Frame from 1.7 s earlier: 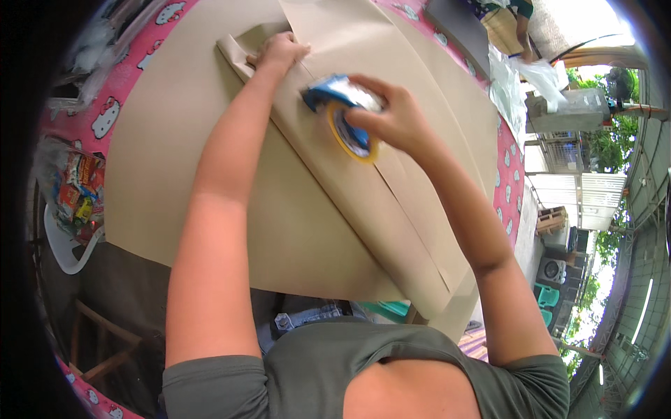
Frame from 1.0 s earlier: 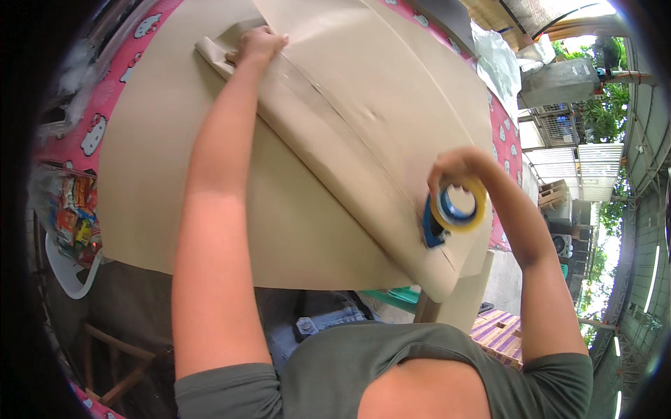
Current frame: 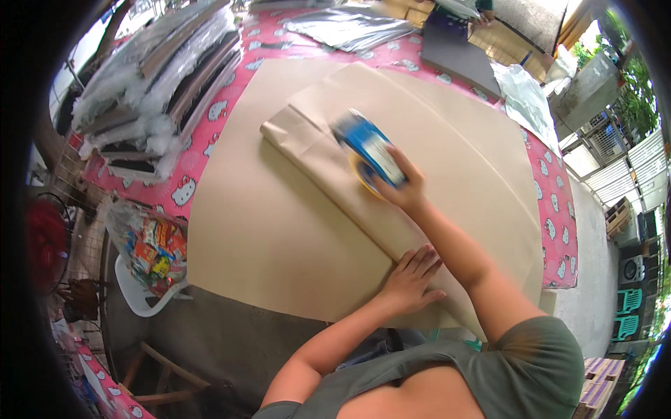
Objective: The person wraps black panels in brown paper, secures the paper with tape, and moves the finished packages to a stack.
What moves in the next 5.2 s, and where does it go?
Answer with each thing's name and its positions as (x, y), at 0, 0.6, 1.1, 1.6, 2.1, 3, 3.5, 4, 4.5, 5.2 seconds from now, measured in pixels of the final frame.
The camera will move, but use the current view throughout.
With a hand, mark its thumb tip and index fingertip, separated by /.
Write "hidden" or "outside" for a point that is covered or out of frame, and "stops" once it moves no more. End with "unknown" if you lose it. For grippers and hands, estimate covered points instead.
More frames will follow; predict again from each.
blue tape dispenser: (369, 157) (546, 207) stops
panel wrapped in brown paper: (393, 178) (432, 202) (412, 197) (411, 183) (380, 173) (409, 184) (406, 191) (395, 174) (420, 162) (419, 159)
left hand: (442, 293)/(439, 257) (389, 265)/(361, 255) (324, 186)/(316, 184) (316, 210)/(307, 224) (307, 93)/(297, 99) (382, 192)/(384, 161) (339, 251)/(367, 226) (324, 247)/(300, 224) (326, 237)/(328, 250) (358, 208)/(345, 198)
right hand: (377, 176)/(388, 144) (520, 200)/(528, 190) (473, 210)/(471, 221) (481, 211)/(479, 211) (433, 88)/(436, 95) (421, 251)/(437, 233) (369, 267)/(377, 241) (461, 240)/(477, 221) (478, 231)/(469, 239) (446, 234)/(453, 203)

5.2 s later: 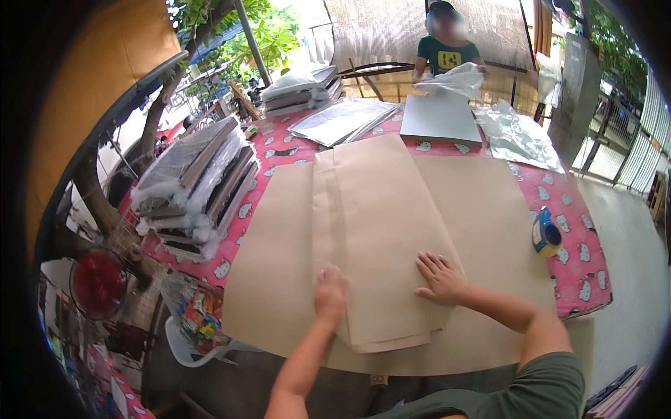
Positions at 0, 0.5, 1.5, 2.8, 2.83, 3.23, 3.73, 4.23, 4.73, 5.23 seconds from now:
blue tape dispenser: (546, 234) (546, 234) (546, 234) (546, 234) (546, 234) (546, 234) (537, 224) (351, 271) (480, 253) (558, 246)
panel wrapped in brown paper: (377, 230) (372, 223) (390, 246) (359, 242) (354, 244) (362, 252) (376, 247) (384, 253) (376, 251) (373, 240)
left hand: (331, 278)/(325, 271) (329, 319)/(325, 289) unknown
right hand: (417, 289)/(421, 261) (360, 314)/(356, 276) (455, 285)/(476, 257) (420, 266)/(427, 236) (408, 269)/(414, 237) (410, 232)/(420, 206) (528, 225)/(527, 206) (343, 266)/(327, 254) (483, 245)/(463, 238) (544, 238)/(546, 229)

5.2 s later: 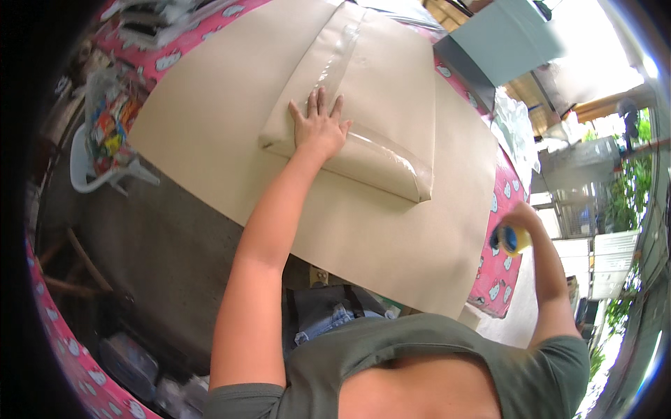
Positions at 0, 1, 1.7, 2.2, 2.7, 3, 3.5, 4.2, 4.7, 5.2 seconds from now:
blue tape dispenser: (511, 238) (492, 243) stops
panel wrapped in brown paper: (362, 105) (319, 95) (341, 123) (332, 113) (339, 107) (328, 103) (328, 115) (329, 119) (331, 108) (332, 105)
left hand: (348, 122)/(341, 95) (323, 206)/(314, 203) (303, 93)/(302, 71) (299, 103)/(304, 83) (253, 164)/(282, 125) (255, 146)/(258, 108) (266, 172)/(246, 150) (307, 236)/(313, 249) (307, 122)/(300, 98) (287, 156)/(293, 115)
right hand: (501, 222)/(505, 217) (294, 35)/(300, 35) (408, 194)/(414, 164) (337, 180)/(366, 162) (292, 201)/(298, 183) (397, 232)/(401, 224) (366, 199)/(384, 184) (386, 216)/(380, 222) (365, 162)/(382, 127) (305, 158)/(319, 111)

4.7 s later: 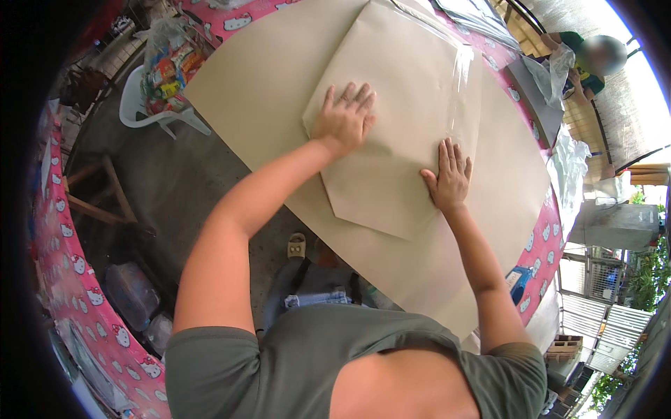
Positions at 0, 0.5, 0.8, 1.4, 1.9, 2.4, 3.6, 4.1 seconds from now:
panel wrapped in brown paper: (398, 110) (400, 107) (392, 104) (395, 110) (396, 107) (396, 91) (402, 88) (377, 97)
left hand: (372, 118)/(370, 92) (346, 146)/(360, 107) (367, 154)/(388, 114) (369, 151)/(390, 115) (369, 151)/(386, 114) (323, 136)/(338, 106) (358, 123)/(328, 72) (299, 83)/(291, 38)
right hand: (419, 171)/(445, 142) (363, 152)/(386, 110) (408, 173)/(424, 132) (440, 187)/(468, 163) (417, 217)/(455, 200) (437, 169)/(446, 163) (445, 93)/(462, 83) (467, 214)/(493, 212)

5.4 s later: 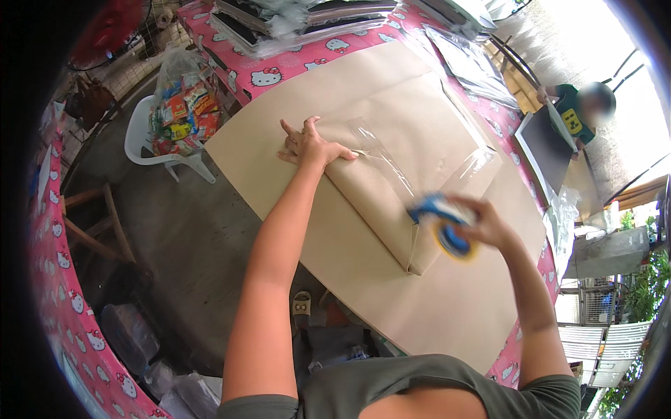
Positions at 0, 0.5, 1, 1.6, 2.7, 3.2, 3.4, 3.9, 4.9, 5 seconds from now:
blue tape dispenser: (448, 223) (486, 272) (520, 293) (520, 306) stops
panel wrapped in brown paper: (404, 168) (409, 167) (410, 161) (464, 153) outside (432, 410) (429, 408) (430, 405) (441, 411) (441, 411)
left hand: (354, 154)/(313, 117) (392, 143)/(380, 119) (361, 131)/(353, 117) (370, 36)/(388, 40) (490, 416)/(481, 411) (434, 375)/(427, 363) (447, 369)/(443, 356) (455, 348)/(454, 350) (367, 381)/(355, 376) (359, 360)/(344, 354)
right hand: (455, 225)/(449, 195) (475, 260)/(475, 255) (494, 286)/(521, 280) (573, 270)/(564, 218) outside outside outside outside outside (479, 415)/(482, 415)

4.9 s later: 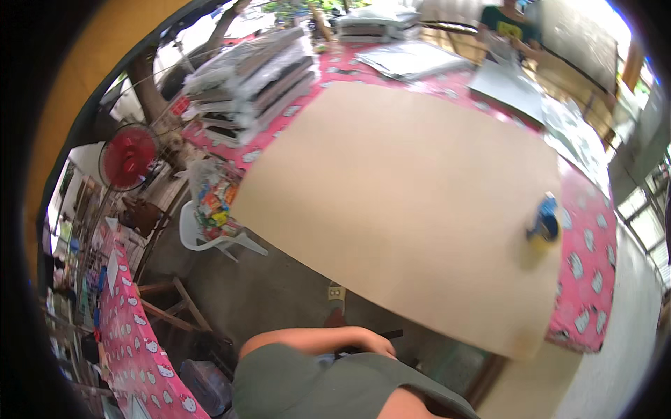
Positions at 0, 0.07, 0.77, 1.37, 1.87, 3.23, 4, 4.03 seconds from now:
black panel in clear plastic: (246, 58) (246, 58) (191, 75) (177, 95) (199, 111) (360, 105) (368, 169) (372, 169)
left hand: (398, 362)/(392, 362) (362, 334)/(357, 338) (199, 107)/(194, 100) (149, 125)/(164, 115) (148, 130)/(165, 129) (292, 130)/(291, 117) (314, 169)/(306, 181) (316, 170)/(309, 180)
right hand: (568, 391)/(572, 390) (573, 360)/(579, 357) (220, 60)/(234, 72) (178, 112)/(181, 120) (230, 68)/(235, 73) (438, 171)/(472, 152) (428, 208)/(433, 216) (429, 209)/(434, 218)

